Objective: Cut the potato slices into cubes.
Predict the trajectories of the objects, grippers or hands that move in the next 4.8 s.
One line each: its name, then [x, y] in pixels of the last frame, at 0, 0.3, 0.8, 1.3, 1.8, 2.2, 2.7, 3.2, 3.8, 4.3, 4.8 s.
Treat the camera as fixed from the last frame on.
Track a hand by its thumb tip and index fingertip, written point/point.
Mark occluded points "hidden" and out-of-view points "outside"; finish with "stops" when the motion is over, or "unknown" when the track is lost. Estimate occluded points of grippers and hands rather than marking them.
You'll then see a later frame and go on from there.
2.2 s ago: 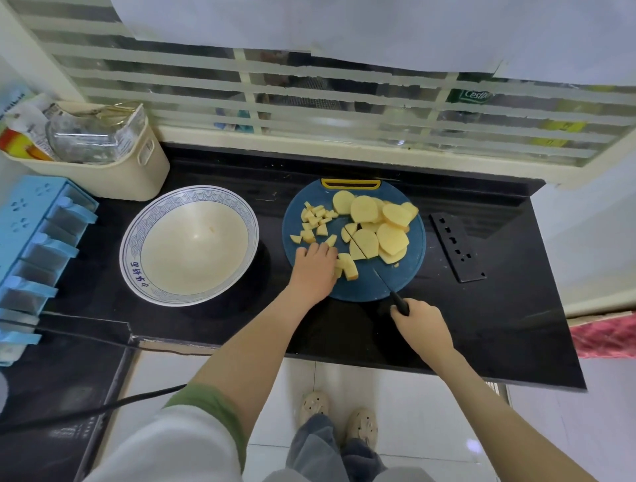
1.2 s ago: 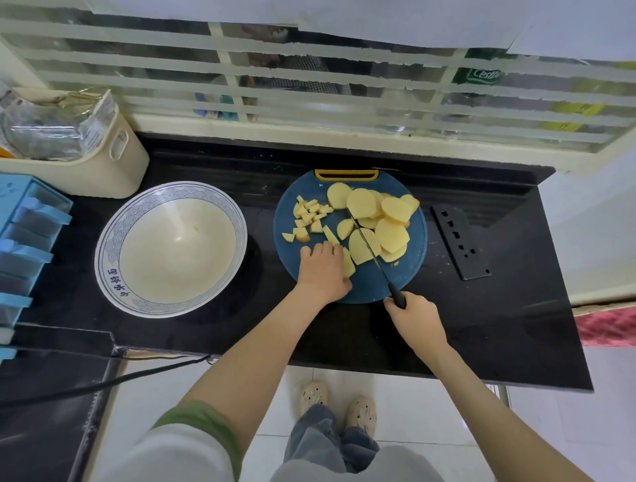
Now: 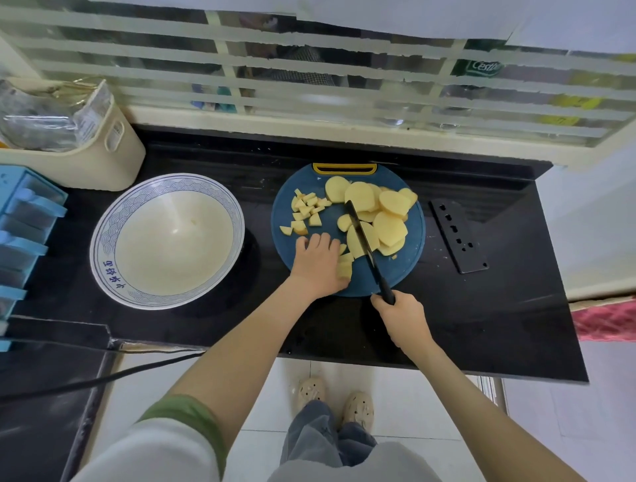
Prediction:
black kitchen knife: [371, 258] [362, 268] [354, 270] [356, 263] [350, 269] [349, 265] [352, 259] [342, 272] [346, 263] [339, 272] [337, 268]
bunch of potato strips: [344, 265] [342, 265] [328, 265] [331, 266] [336, 266] [335, 267] [332, 267] stops
thin potato sliver: [342, 248] [340, 248] [327, 247] [330, 247] [334, 249] [333, 249] [331, 251] hidden hidden hidden hidden
left hand: [350, 275]/[333, 244] [345, 275]/[329, 248] [330, 276]/[325, 237] [331, 274]/[327, 241] [339, 274]/[330, 242] [337, 274]/[330, 243] [333, 273]/[325, 244] [333, 272]/[326, 247] [330, 273]/[325, 247] [327, 272]/[321, 249] [327, 272]/[320, 250]
right hand: [373, 294]/[375, 308] [367, 300]/[370, 316] [356, 307]/[360, 318] [357, 302]/[361, 312] [354, 310]/[354, 320] [354, 308]/[355, 315] [358, 303]/[359, 310] [351, 312]/[352, 320] [349, 303]/[351, 309] [344, 311]/[344, 319] [346, 309]/[348, 318]

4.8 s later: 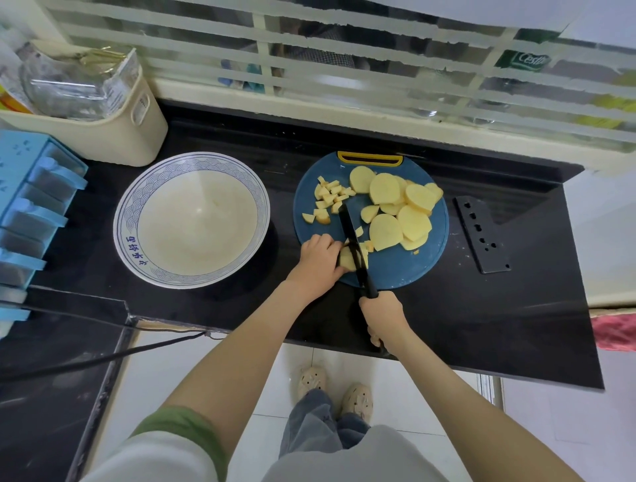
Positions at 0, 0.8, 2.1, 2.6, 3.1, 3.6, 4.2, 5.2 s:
black kitchen knife: [359, 259] [356, 260] [373, 254] [379, 247] [396, 232] [400, 231] [405, 231] [409, 218]
left hand: [349, 262]/[342, 240] [344, 264]/[335, 250] [317, 193]/[324, 201] [330, 202]/[335, 205] [354, 228]/[347, 238] [367, 246]/[355, 229] [359, 229]/[352, 230] [347, 232]/[339, 216]
right hand: [365, 301]/[367, 310] [357, 302]/[360, 308] [386, 301]/[405, 304] [398, 294]/[420, 310] [399, 276]/[413, 288] [399, 274]/[413, 286] [402, 273]/[412, 286] [402, 260]/[414, 274]

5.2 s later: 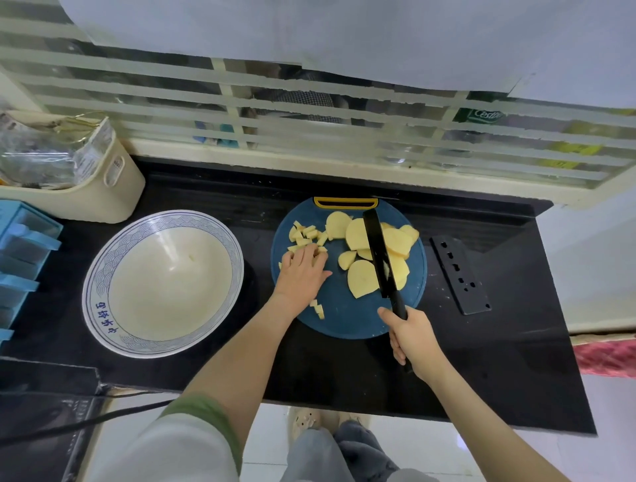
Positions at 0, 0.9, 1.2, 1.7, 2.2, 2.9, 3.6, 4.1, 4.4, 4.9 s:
black kitchen knife: [384, 266] [374, 244] [377, 242] [378, 237] [382, 257] [368, 320] [365, 316] [364, 313] [393, 301] [398, 308]
small potato end wedge: [347, 259] [347, 259] [347, 259] [347, 259] [351, 261] [346, 320] [346, 312] stops
left hand: [326, 279]/[317, 262] [328, 233]/[320, 221] [328, 234]/[323, 226] [347, 263]/[339, 246] [343, 271]/[336, 269] [350, 319]/[327, 299] [337, 305]/[332, 296] [334, 298]/[335, 294] [344, 283]/[344, 271] [390, 279]/[385, 264]
right hand: [380, 309]/[392, 325] [368, 283]/[378, 298] [370, 282]/[380, 296] [370, 277]/[380, 292] [376, 298]/[387, 313] [371, 362]/[378, 375] [366, 357]/[367, 369] [362, 354]/[363, 370] [396, 340]/[395, 358] [412, 335]/[421, 335]

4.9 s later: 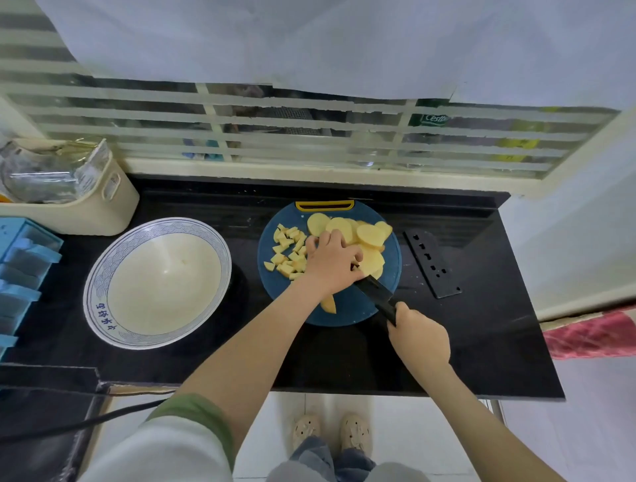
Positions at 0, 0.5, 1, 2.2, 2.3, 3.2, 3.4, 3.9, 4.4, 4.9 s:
black kitchen knife: [375, 293] [344, 294] [345, 293] [355, 273] [342, 266] [336, 245] [339, 251] [353, 265] [374, 271] [381, 273]
thick potato slice with a flat edge: [342, 270] [342, 270] [342, 270] [342, 270] [342, 270] [342, 270] [342, 270] [342, 270] [348, 271] [353, 302]
left hand: [364, 267]/[360, 254] [302, 250]/[304, 248] [327, 274]/[307, 246] [266, 246]/[260, 226] [259, 245]/[254, 226] [319, 269]/[319, 262] [319, 297]/[322, 285] [315, 276]/[317, 261] [349, 276]/[338, 260] [358, 300]/[346, 282]
right hand: [388, 316]/[397, 317] [367, 316]/[377, 315] [368, 315]/[379, 312] [365, 305]/[367, 320] [356, 297]/[361, 313] [346, 276]/[351, 288] [349, 283]/[354, 296] [362, 297]/[367, 314] [379, 301]/[383, 319] [382, 302]/[385, 319]

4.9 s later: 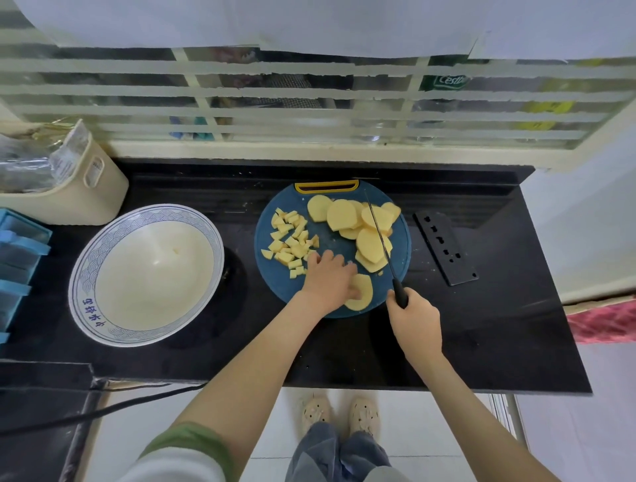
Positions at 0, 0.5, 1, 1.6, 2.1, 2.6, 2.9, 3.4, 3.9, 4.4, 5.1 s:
black kitchen knife: [389, 260] [383, 263] [383, 262] [388, 261] [391, 263] [360, 283] [356, 282] [361, 277] [354, 284] stops
small potato end wedge: [333, 290] [332, 287] hidden hidden [348, 286] [343, 283] stops
thick potato slice with a flat edge: [358, 291] [353, 290] [356, 290] [359, 289] [349, 289] [339, 286] stops
left hand: [363, 289]/[351, 270] [332, 281]/[318, 281] [348, 278]/[337, 272] [353, 275]/[345, 260] [354, 299]/[343, 260] [348, 291]/[331, 265] [337, 275]/[328, 267] [338, 270]/[329, 266] [343, 286]/[331, 266] [336, 278]/[331, 268] [336, 277]/[329, 268]
right hand: [390, 292]/[393, 310] [386, 296]/[388, 312] [387, 297]/[388, 313] [392, 296]/[392, 311] [395, 298]/[396, 313] [359, 325]/[362, 336] [358, 324]/[363, 336] [365, 319]/[364, 332] [359, 324]/[359, 336] stops

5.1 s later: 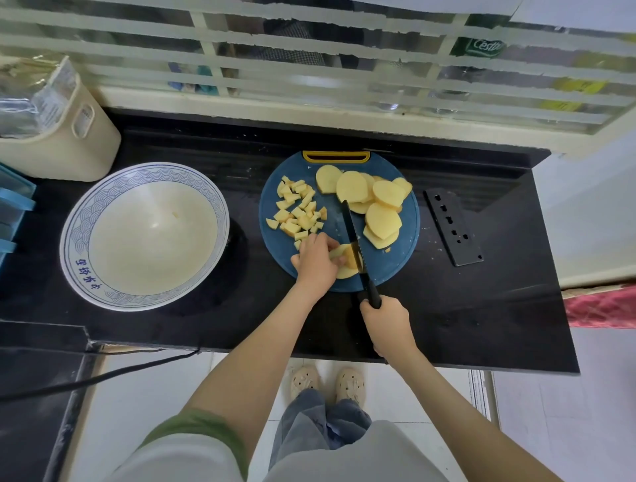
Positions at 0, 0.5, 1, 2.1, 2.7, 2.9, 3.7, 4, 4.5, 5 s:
black kitchen knife: [360, 258] [359, 260] [357, 260] [352, 257] [357, 254] [354, 254] [349, 263] [350, 263] [351, 254] [347, 268]
left hand: [343, 252]/[335, 242] [343, 252]/[335, 243] [342, 252]/[335, 245] [338, 251]/[335, 245] [341, 252]/[337, 248] [326, 253]/[330, 247] [331, 257]/[320, 264] stops
right hand: [364, 300]/[362, 312] [365, 303]/[364, 313] [363, 305]/[364, 312] [357, 300]/[358, 307] [360, 301]/[362, 307] [358, 302]/[359, 309] [353, 306]/[352, 314] [353, 305]/[355, 312] [352, 301]/[356, 301] [350, 311]/[355, 317]

